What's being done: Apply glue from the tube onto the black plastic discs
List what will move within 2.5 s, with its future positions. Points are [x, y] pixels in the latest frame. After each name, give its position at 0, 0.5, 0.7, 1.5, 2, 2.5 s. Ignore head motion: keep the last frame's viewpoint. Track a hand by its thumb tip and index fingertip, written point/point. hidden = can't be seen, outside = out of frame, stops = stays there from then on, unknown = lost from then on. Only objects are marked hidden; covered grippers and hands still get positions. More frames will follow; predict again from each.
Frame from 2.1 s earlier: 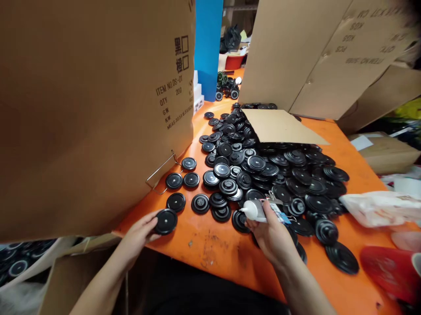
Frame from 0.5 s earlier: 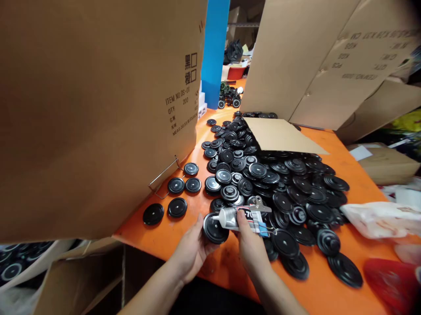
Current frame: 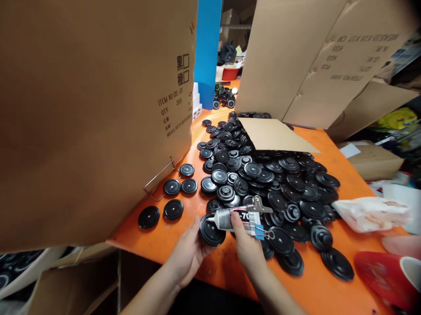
glue tube with clips: [238, 220] [241, 222] [241, 224] [242, 223] [239, 225] [249, 213]
black plastic disc: [212, 230] [213, 230] [214, 230] [212, 227] [204, 222] [192, 225]
left hand: [200, 217]/[212, 218] [202, 218]/[213, 218] [206, 224]/[213, 218] [208, 226]/[209, 215] [202, 228]/[199, 211] [186, 226]/[188, 215]
right hand: [233, 212]/[231, 204] [232, 215]/[230, 210] [233, 216]/[235, 211] [231, 218]/[231, 214] [226, 219]/[222, 224] [242, 205]/[242, 198]

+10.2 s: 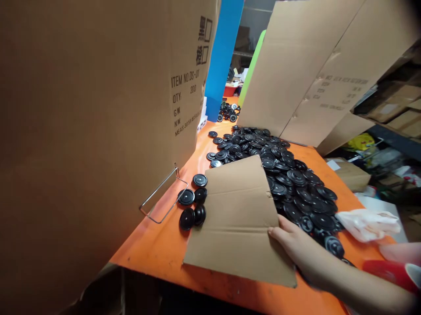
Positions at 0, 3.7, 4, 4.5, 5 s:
glue tube with clips: hidden [300, 229] [283, 221] [280, 228] [282, 230]
flat cardboard sheet: [238, 220] [307, 157] stops
black plastic disc: hidden hidden [225, 216] [248, 236] [249, 237]
right hand: [268, 228]/[256, 214] [301, 217]/[288, 217] [284, 211]/[274, 214] [276, 222]/[268, 214] [277, 222]/[269, 217]

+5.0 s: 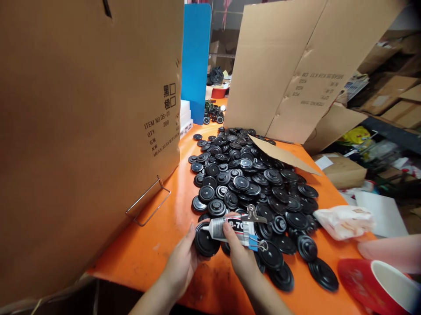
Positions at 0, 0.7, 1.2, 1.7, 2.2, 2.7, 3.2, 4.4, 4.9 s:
black plastic disc: [207, 239] [205, 239] [206, 238] [206, 240] [204, 240] [201, 240] [188, 229] [170, 221] [170, 221]
left hand: [195, 225]/[209, 220] [195, 228]/[206, 224] [197, 228]/[206, 221] [198, 233]/[206, 225] [195, 232]/[205, 226] [197, 240]/[200, 226] [181, 227]/[185, 217] [192, 225]/[205, 225] [191, 227]/[206, 226]
right hand: [227, 222]/[224, 218] [222, 228]/[223, 223] [223, 229]/[224, 222] [222, 231]/[223, 223] [222, 230]/[225, 225] [222, 227]/[225, 223] [223, 223]/[223, 218] [223, 224]/[224, 214] [218, 229]/[217, 222]

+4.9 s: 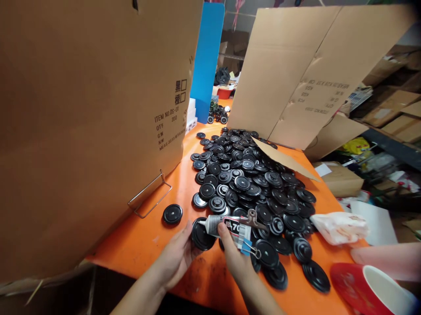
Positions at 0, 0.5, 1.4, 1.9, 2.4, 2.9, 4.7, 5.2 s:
glue tube with clips: [228, 230] [229, 234] [231, 240] [229, 246] [229, 244] [226, 247] [245, 226] [232, 230]
black plastic disc: [203, 234] [201, 236] [203, 236] [202, 238] [205, 237] [203, 237] [181, 188] [181, 188]
black plastic disc: hidden hidden hidden hidden hidden hidden [203, 211] [204, 234]
left hand: [193, 221]/[207, 222] [193, 225]/[205, 222] [194, 225]/[205, 223] [193, 224]/[204, 223] [196, 229]/[204, 224] [194, 235]/[201, 223] [206, 202]/[208, 202] [194, 217]/[210, 218]

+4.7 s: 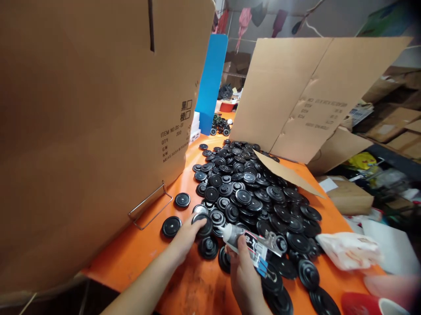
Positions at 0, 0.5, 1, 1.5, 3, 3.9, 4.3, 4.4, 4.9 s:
glue tube with clips: [245, 243] [231, 248] [230, 250] [232, 254] [234, 265] [233, 268] [242, 249] [244, 248] [246, 245]
black plastic disc: [202, 225] [203, 250] [203, 251] [206, 253] [208, 253] [205, 251] [196, 216] [187, 195] [184, 184]
left hand: [206, 216]/[208, 216] [193, 232]/[209, 233] [193, 231]/[208, 234] [197, 237]/[208, 239] [199, 251]/[206, 238] [199, 265]/[203, 240] [191, 214]/[193, 206] [186, 194]/[186, 189] [201, 210]/[200, 202]
right hand: [239, 237]/[233, 226] [223, 242]/[223, 230] [222, 242]/[224, 230] [220, 248]/[220, 238] [222, 258]/[222, 265] [222, 260]/[222, 270] [231, 241]/[233, 233] [234, 240]/[238, 230] [237, 239]/[238, 229]

